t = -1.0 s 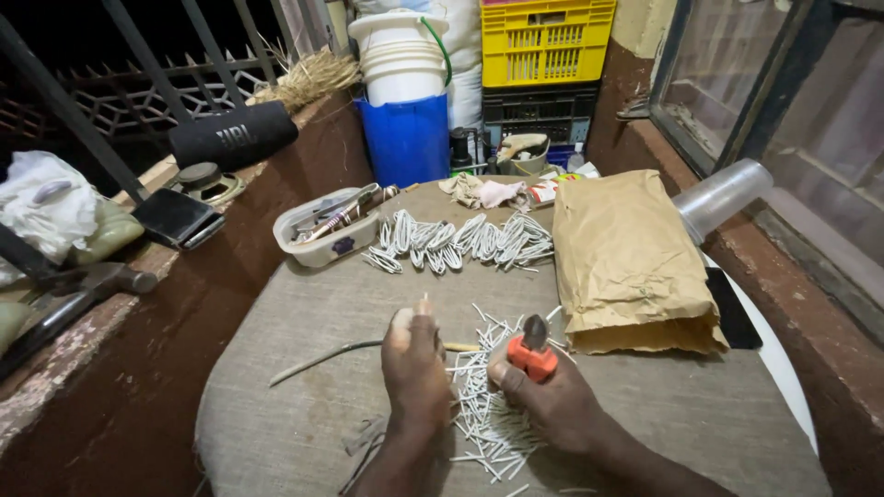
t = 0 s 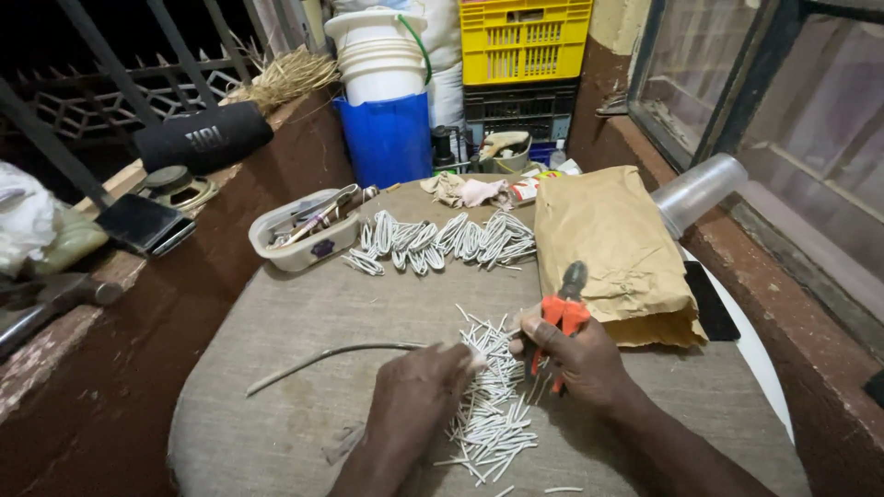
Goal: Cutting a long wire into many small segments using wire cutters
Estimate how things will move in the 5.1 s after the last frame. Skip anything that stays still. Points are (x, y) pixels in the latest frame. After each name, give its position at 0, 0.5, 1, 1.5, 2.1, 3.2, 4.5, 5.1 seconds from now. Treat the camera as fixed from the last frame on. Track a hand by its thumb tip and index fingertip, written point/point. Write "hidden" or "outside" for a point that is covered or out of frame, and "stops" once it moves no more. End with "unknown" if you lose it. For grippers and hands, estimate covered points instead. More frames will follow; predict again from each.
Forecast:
orange-handled wire cutters: (565, 312) (547, 319) (508, 345) (504, 353) (506, 351) (508, 341) stops
thin white wire length: hidden (489, 323) (472, 312) (476, 322) (474, 323) (481, 306) (486, 323) (476, 323)
left hand: (476, 366)/(469, 363) (479, 360)/(474, 331) (455, 331)/(473, 345) (461, 335)/(483, 353) (459, 335)/(483, 351) (446, 332)/(476, 337) (472, 338)/(485, 340) (468, 339)/(488, 352)
right hand: (530, 322)/(524, 324) (514, 321)/(521, 350) (497, 375)/(504, 368) (501, 382)/(514, 398) (494, 379)/(518, 394) (489, 358)/(495, 393) (483, 380)/(499, 363) (491, 361)/(508, 404)

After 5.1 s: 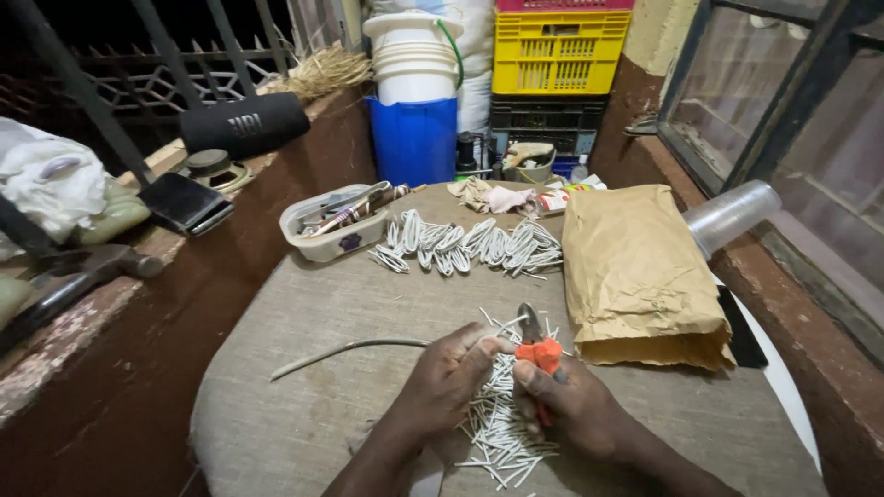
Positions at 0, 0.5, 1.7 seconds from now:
left hand: (497, 342)/(514, 357) (486, 343)/(489, 329) (504, 359)/(486, 374)
right hand: (517, 366)/(530, 411) (522, 386)/(532, 388) (506, 378)/(530, 392)

